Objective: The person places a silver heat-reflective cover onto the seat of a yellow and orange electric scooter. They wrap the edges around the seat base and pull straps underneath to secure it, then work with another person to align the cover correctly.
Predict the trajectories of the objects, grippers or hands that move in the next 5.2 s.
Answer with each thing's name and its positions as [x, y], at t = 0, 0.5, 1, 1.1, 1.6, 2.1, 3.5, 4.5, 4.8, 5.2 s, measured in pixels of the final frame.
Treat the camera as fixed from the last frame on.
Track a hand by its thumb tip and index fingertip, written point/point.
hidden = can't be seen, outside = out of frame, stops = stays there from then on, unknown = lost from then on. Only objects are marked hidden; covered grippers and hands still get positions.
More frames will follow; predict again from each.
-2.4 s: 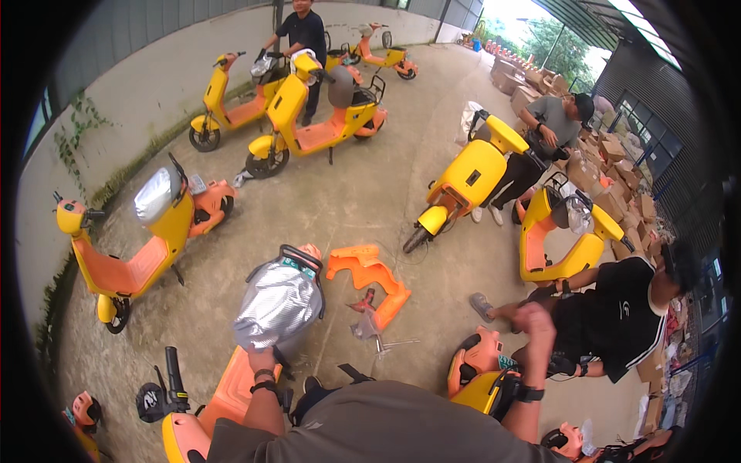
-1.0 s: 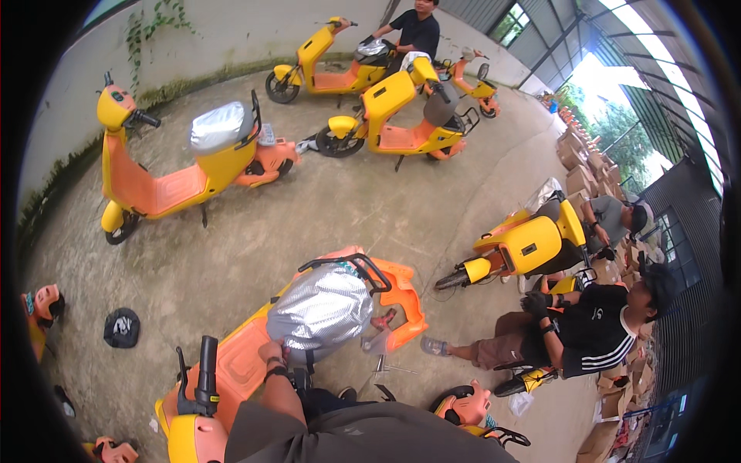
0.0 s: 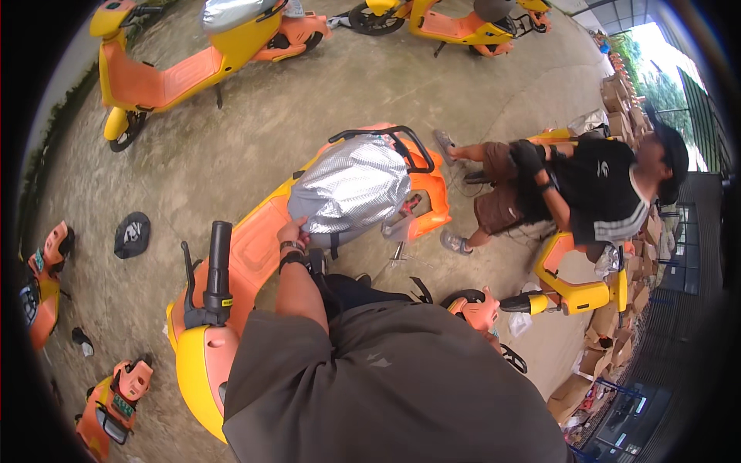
silver and grey seat cover: [348, 188] [353, 191] [349, 181] [348, 181] [334, 179] [343, 180] [352, 188] [347, 176] [344, 175] [337, 174]
left hand: [305, 216]/[300, 221] [300, 218]/[298, 220] [299, 214]/[295, 219] [300, 212]/[295, 219] [273, 212]/[272, 216] [268, 219]/[266, 220] [303, 220]/[288, 205] [287, 221]/[288, 222] [289, 221]/[287, 216] [290, 229]/[286, 224]
right hand: [472, 295]/[468, 293] [480, 294]/[495, 288] [475, 349]/[470, 351] [474, 341]/[471, 340] [387, 238]/[384, 228] [386, 208]/[391, 198] [354, 235]/[348, 229] [339, 229]/[330, 217] [336, 223]/[330, 220] [335, 230]/[331, 235]

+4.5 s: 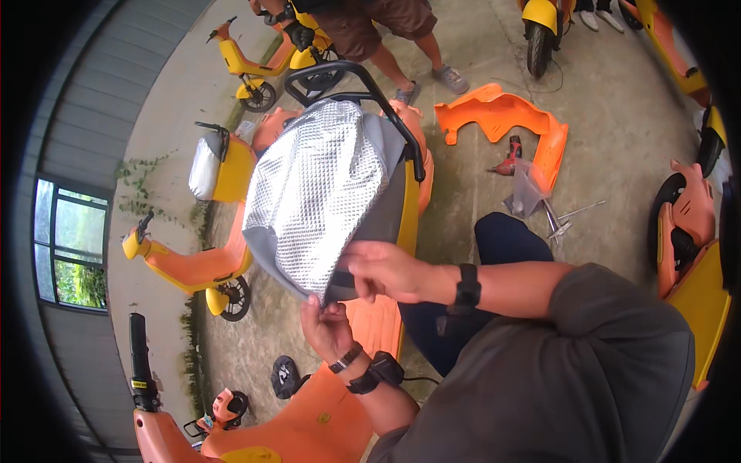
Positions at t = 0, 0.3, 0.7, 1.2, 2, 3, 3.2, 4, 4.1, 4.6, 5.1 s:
silver and grey seat cover: [318, 197] [320, 200] [326, 205] [325, 205] [332, 205] [343, 203] [347, 203] [335, 207] [335, 208] [338, 208] [348, 202]
left hand: [308, 299]/[311, 299] [312, 298]/[309, 293] [327, 306]/[321, 303] [329, 308]/[324, 303] [329, 310]/[324, 304] [349, 294]/[342, 296] [358, 296]/[350, 293] [359, 287]/[360, 298] [360, 288]/[360, 298] [369, 283]/[365, 283] [372, 292]/[369, 291]
right hand: [352, 266]/[334, 260] [353, 262]/[343, 263] [383, 269]/[386, 279] [401, 202]/[391, 209] [411, 214]/[416, 224] [402, 246]/[408, 254] [408, 249]/[416, 256] [408, 233]/[411, 251] [406, 236]/[409, 254] [402, 259]/[413, 270] [407, 271]/[419, 283]

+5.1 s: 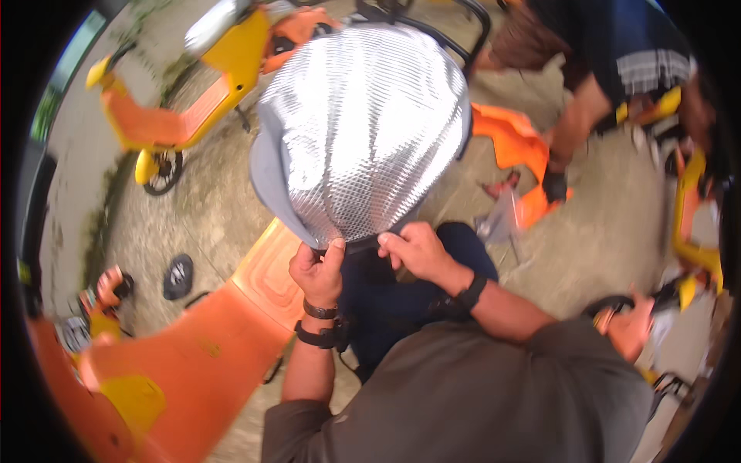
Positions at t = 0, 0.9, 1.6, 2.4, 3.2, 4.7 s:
silver and grey seat cover: [361, 133] [358, 129] [359, 127] [356, 128] [351, 133] [299, 128]
left hand: [334, 241]/[331, 238] [252, 180]/[263, 202] [267, 170]/[267, 187] [271, 177]/[266, 195] [258, 187]/[260, 198] [240, 199]/[244, 186]
right hand: [381, 237]/[385, 254] [374, 226]/[382, 240] [384, 219]/[387, 231] [385, 221]/[385, 232] [373, 235]/[376, 255] [402, 261]/[382, 193]

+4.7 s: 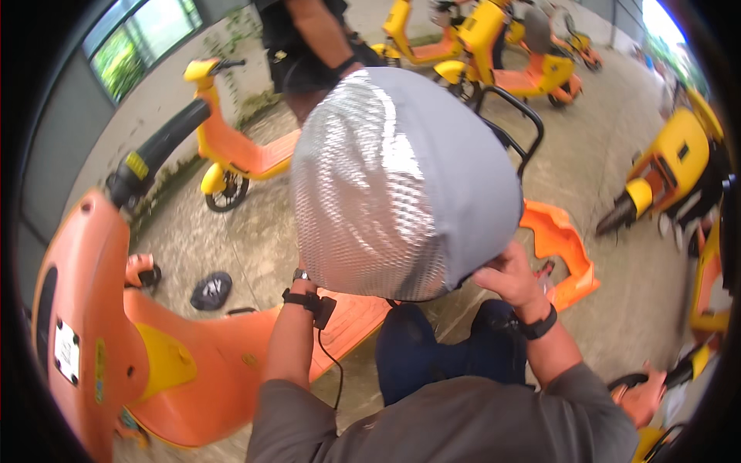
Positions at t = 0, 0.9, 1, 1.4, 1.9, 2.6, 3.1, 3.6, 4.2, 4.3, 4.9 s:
silver and grey seat cover: [399, 185] [387, 210] [374, 217] [399, 187] [394, 188] [401, 182] [401, 184] [426, 182] [439, 176] stops
grey hinged scooter seat: [403, 197] [392, 214] [379, 221] [402, 195] [398, 196] [405, 190] [405, 191] [430, 190] [445, 184] stops
left hand: [319, 233]/[323, 224] [321, 247]/[327, 238] [316, 251]/[321, 242] [316, 243]/[321, 234] [311, 234]/[315, 226] [314, 237]/[319, 229] [322, 244]/[326, 235] [344, 250]/[348, 243] [384, 258]/[388, 256] [377, 258]/[382, 257] [347, 228]/[354, 222]
right hand: [477, 287]/[467, 240] [489, 163]/[460, 158] [491, 189]/[459, 200] [506, 148]/[489, 152] [507, 159]/[489, 156] [514, 118]/[503, 124] [499, 109]/[489, 116] [510, 106]/[502, 114] [512, 83]/[510, 93] [499, 81]/[497, 91] [510, 92]/[501, 88]

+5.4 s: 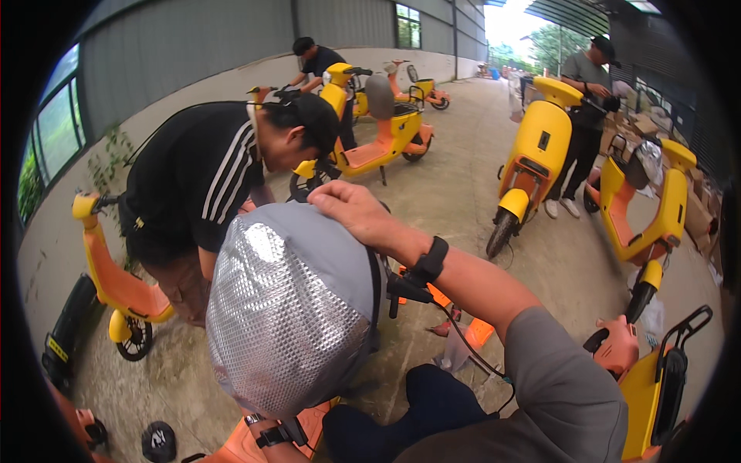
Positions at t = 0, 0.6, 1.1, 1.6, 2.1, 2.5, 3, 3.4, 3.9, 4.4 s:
silver and grey seat cover: [292, 307] [289, 307] [283, 311] [300, 306] [310, 298] [318, 293] [300, 313] [293, 314] [280, 336] [249, 340]
grey hinged scooter seat: [301, 310] [297, 311] [292, 314] [308, 311] [316, 303] [324, 301] [315, 318] [307, 320] [307, 335] [295, 345]
left hand: [228, 381]/[244, 362] [226, 368]/[237, 355] [234, 370]/[243, 359] [243, 364]/[250, 356] [251, 362]/[256, 354] [264, 356]/[265, 349] [271, 388]/[278, 375] [296, 383]/[298, 381] [308, 416]/[300, 421] [328, 408]/[322, 426]
right hand: [318, 198]/[314, 201] [314, 205]/[311, 207] [304, 211]/[303, 219] [299, 204]/[300, 218] [313, 196]/[307, 200] [321, 186]/[318, 195] [314, 190]/[311, 201] [353, 268]/[350, 207] [340, 332]/[335, 244] [323, 374]/[302, 281]

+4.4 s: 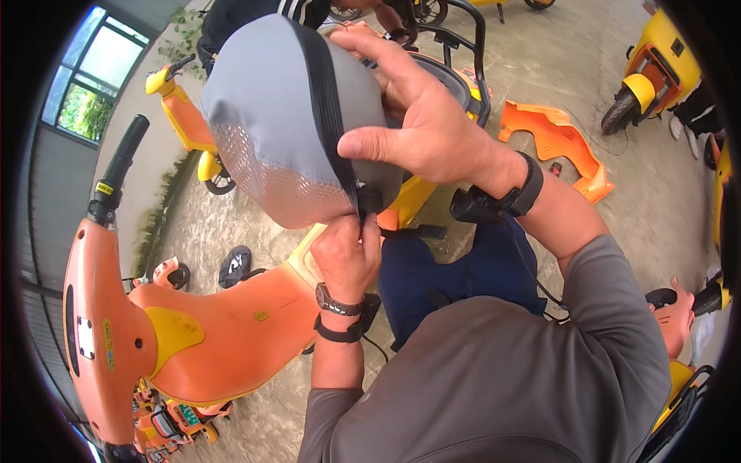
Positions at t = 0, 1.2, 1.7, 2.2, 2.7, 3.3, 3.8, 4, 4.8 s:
silver and grey seat cover: [287, 122] [315, 115] [332, 106] [298, 125] [238, 210] [323, 211] [336, 261] [352, 273] [364, 247]
grey hinged scooter seat: [336, 125] [346, 104] [299, 184] stops
left hand: [377, 217]/[364, 236] [392, 218]/[385, 231] [392, 218]/[384, 233] [381, 230]/[373, 245] [393, 268]/[375, 241] [283, 277]/[302, 280] [314, 287]/[339, 282] [328, 290]/[349, 289] [352, 292]/[357, 304]
right hand: [346, 149]/[336, 45] [408, 199]/[403, 182] [427, 194]/[428, 185] [412, 194]/[418, 163] [378, 258]/[387, 234] [415, 190]/[415, 193] [330, 150]/[341, 168] [345, 167]/[358, 183] [338, 145]/[338, 142]

